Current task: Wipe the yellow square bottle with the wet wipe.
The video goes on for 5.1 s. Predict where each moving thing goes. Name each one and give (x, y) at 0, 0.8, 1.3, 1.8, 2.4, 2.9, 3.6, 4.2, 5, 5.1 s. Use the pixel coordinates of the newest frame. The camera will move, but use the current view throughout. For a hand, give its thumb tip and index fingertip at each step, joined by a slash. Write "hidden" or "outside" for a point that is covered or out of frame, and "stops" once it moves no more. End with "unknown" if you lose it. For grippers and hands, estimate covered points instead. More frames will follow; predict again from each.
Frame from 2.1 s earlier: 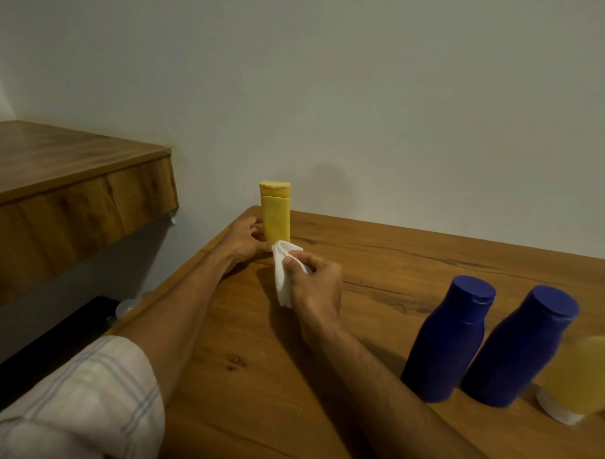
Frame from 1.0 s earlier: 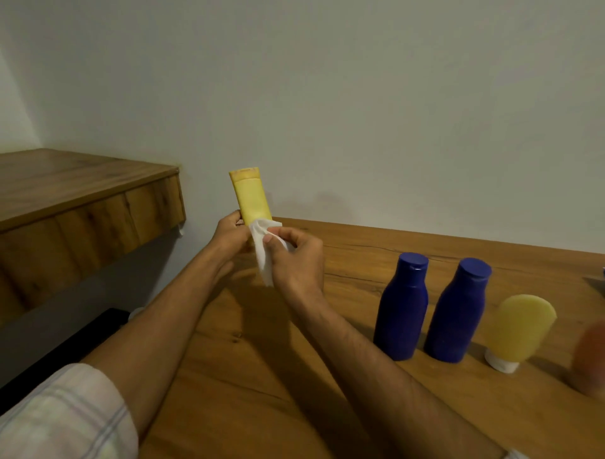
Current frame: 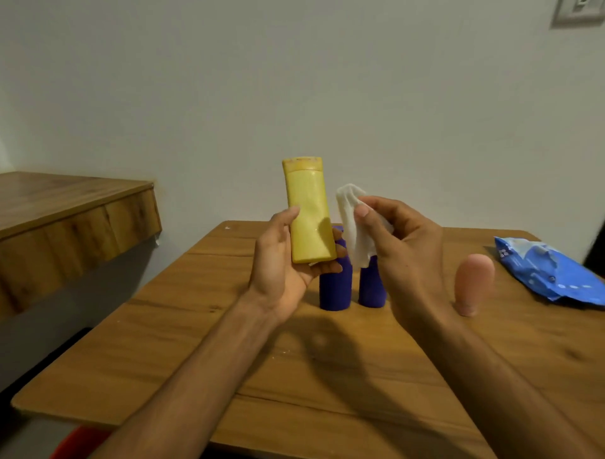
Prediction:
yellow square bottle: (308, 210) (345, 240) (345, 241) (349, 245) (350, 252) (349, 258) (364, 268) (371, 274) (371, 278) (373, 278)
white wet wipe: (354, 221) (361, 264) (355, 282) (371, 267) (350, 288) (360, 277) (376, 264) (384, 260) (375, 262) (390, 255)
left hand: (302, 206)/(326, 211) (315, 234)/(361, 245) (319, 233)/(371, 255) (320, 234)/(378, 249) (321, 240)/(383, 263) (323, 247)/(376, 265) (340, 256)/(383, 267) (347, 264)/(390, 276) (350, 266)/(391, 276) (350, 263)/(395, 277)
right hand: (364, 205)/(361, 195) (367, 285)/(362, 261) (354, 301)/(347, 279) (363, 286)/(363, 266) (346, 305)/(340, 292) (352, 295)/(349, 280) (368, 275)/(368, 260) (377, 267)/(376, 253) (372, 271)/(367, 254) (385, 261)/(384, 246)

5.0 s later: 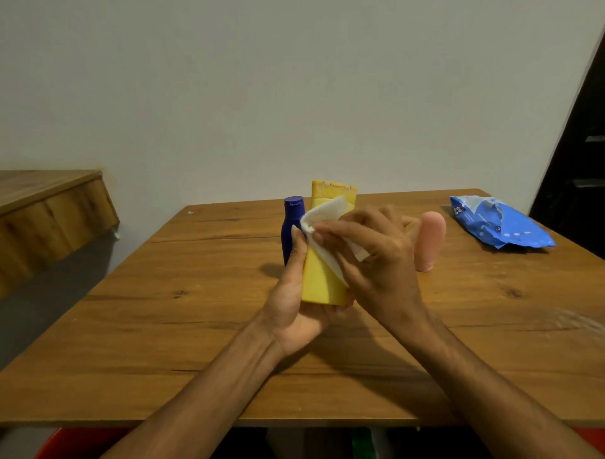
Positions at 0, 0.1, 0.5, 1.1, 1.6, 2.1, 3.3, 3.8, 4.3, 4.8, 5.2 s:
yellow square bottle: (328, 243) (330, 243) (320, 237) (305, 233) (317, 234) (307, 234) (336, 246) (343, 253) (345, 253) (344, 252) (334, 245)
white wet wipe: (326, 226) (341, 218) (342, 228) (332, 245) (348, 235) (326, 253) (354, 218) (350, 205) (354, 199) (367, 205) (372, 210)
left hand: (305, 233)/(348, 240) (305, 230)/(351, 240) (292, 224)/(339, 230) (279, 222)/(332, 226) (294, 220)/(340, 228) (287, 220)/(333, 230) (321, 228)/(364, 242) (328, 237)/(368, 250) (334, 237)/(370, 251) (325, 235)/(373, 251) (309, 228)/(369, 243)
right hand: (324, 235)/(319, 219) (336, 224)/(335, 209) (329, 229)/(330, 212) (325, 246)/(322, 232) (339, 226)/(341, 205) (313, 259)/(311, 245) (347, 222)/(346, 208) (345, 214)/(341, 201) (352, 210)/(349, 194) (361, 200)/(366, 183) (369, 197)/(376, 183)

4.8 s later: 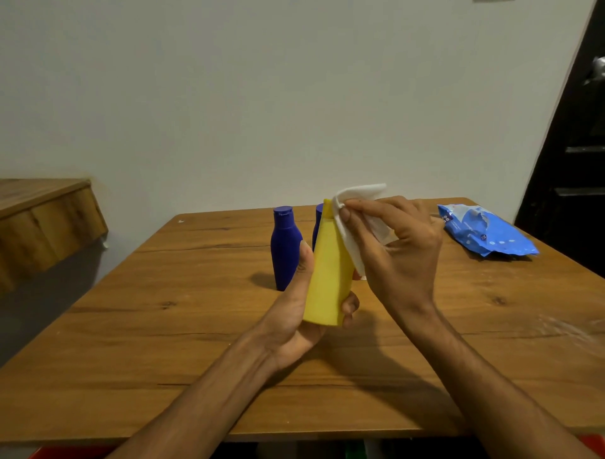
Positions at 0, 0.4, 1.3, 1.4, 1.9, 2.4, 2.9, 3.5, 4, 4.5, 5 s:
yellow square bottle: (332, 262) (321, 255) (319, 255) (315, 250) (313, 247) (305, 245) (308, 245) (324, 255) (314, 252) (308, 248) (308, 248)
white wet wipe: (354, 216) (358, 221) (349, 224) (339, 233) (340, 237) (329, 243) (326, 245) (339, 232) (325, 252) stops
left hand: (313, 246)/(361, 261) (297, 239)/(356, 253) (295, 237)/(350, 254) (290, 233)/(347, 247) (288, 229)/(344, 242) (283, 226)/(338, 236) (287, 227)/(337, 238) (305, 238)/(349, 251) (294, 238)/(339, 247) (285, 232)/(333, 239) (286, 234)/(336, 242)
right hand: (347, 211)/(352, 195) (356, 208)/(362, 194) (342, 218)/(345, 203) (330, 229)/(332, 214) (331, 228)/(334, 213) (317, 245)/(317, 230) (314, 244)/(316, 229) (330, 229)/(332, 216) (310, 246)/(312, 232) (317, 242)/(317, 232) (313, 245)/(313, 236)

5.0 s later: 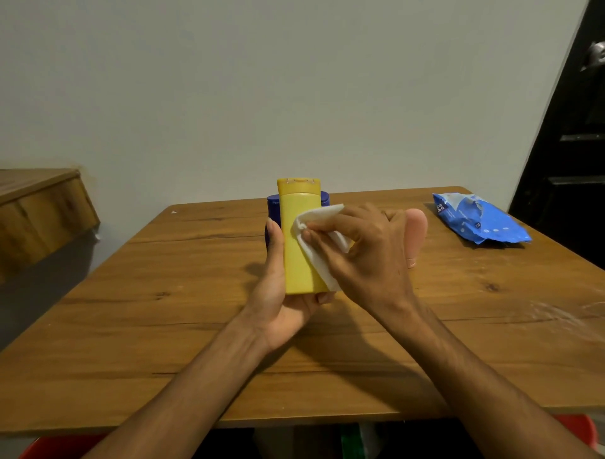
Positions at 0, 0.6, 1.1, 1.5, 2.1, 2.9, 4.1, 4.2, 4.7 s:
yellow square bottle: (302, 236) (312, 242) (305, 239) (286, 231) (291, 229) (297, 223) (303, 216) (300, 219) (298, 222)
white wet wipe: (317, 239) (316, 241) (311, 244) (310, 254) (310, 256) (317, 257) (323, 246) (320, 248) (313, 257)
left hand: (280, 222)/(330, 230) (293, 230)/(337, 239) (280, 223)/(329, 232) (263, 217)/(315, 227) (277, 215)/(320, 228) (261, 212)/(308, 227) (269, 213)/(319, 213) (270, 213)/(321, 215) (268, 213)/(321, 220)
right hand: (307, 232)/(307, 224) (308, 235)/(304, 224) (299, 245)/(298, 233) (296, 252)/(293, 240) (292, 248)/(289, 234) (306, 239)/(305, 228) (316, 226)/(318, 213) (312, 229)/(314, 216) (300, 243)/(297, 231)

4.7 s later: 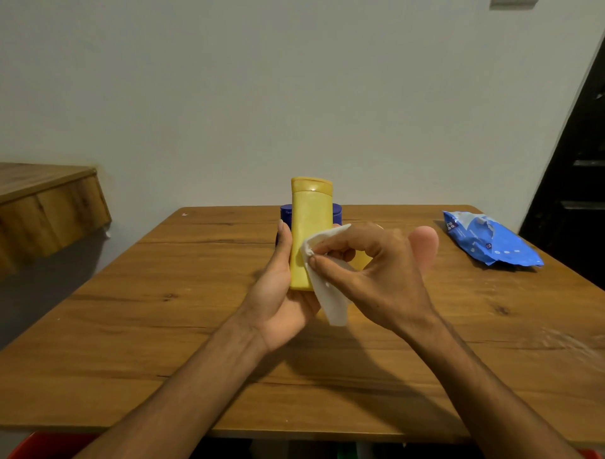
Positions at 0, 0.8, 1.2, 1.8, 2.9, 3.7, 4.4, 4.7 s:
yellow square bottle: (311, 234) (305, 230) (302, 229) (318, 239) (323, 246) (335, 258) (337, 259) (330, 253)
white wet wipe: (326, 270) (304, 277) (303, 282) (328, 251) (348, 238) (348, 220) (346, 209) (356, 208)
left hand: (283, 223)/(334, 232) (279, 219)/(330, 226) (278, 219)/(334, 231) (295, 226)/(341, 235) (310, 230)/(355, 241) (325, 246)/(360, 259) (326, 246)/(361, 259) (315, 240)/(359, 257)
right hand: (314, 255)/(311, 243) (292, 273)/(286, 257) (289, 282)/(284, 266) (316, 244)/(317, 229) (337, 226)/(338, 208) (339, 221)/(337, 205) (348, 215)/(340, 202) (354, 214)/(350, 194)

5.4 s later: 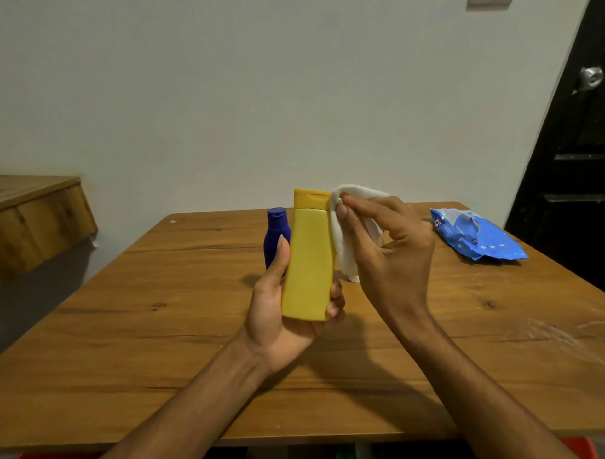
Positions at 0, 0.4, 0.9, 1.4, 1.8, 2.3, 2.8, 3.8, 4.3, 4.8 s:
yellow square bottle: (310, 255) (313, 258) (314, 255) (317, 258) (300, 249) (292, 243) (317, 262) (310, 251) (282, 239) (264, 225)
white wet wipe: (347, 224) (334, 214) (313, 230) (320, 239) (314, 255) (314, 265) (334, 236) (329, 243) (302, 289) (324, 243)
left hand: (294, 242)/(339, 255) (300, 244)/(340, 255) (300, 244)/(336, 249) (304, 246)/(336, 247) (279, 237)/(321, 238) (271, 232)/(315, 234) (305, 245)/(332, 250) (293, 237)/(327, 238) (263, 220)/(310, 234) (234, 208)/(289, 213)
right hand: (342, 208)/(347, 190) (331, 220)/(324, 204) (306, 231)/(305, 224) (312, 235)/(309, 223) (301, 251)/(301, 237) (297, 263)/(294, 246) (322, 229)/(321, 215) (315, 237)/(315, 219) (285, 293)/(273, 278) (317, 234)/(317, 209)

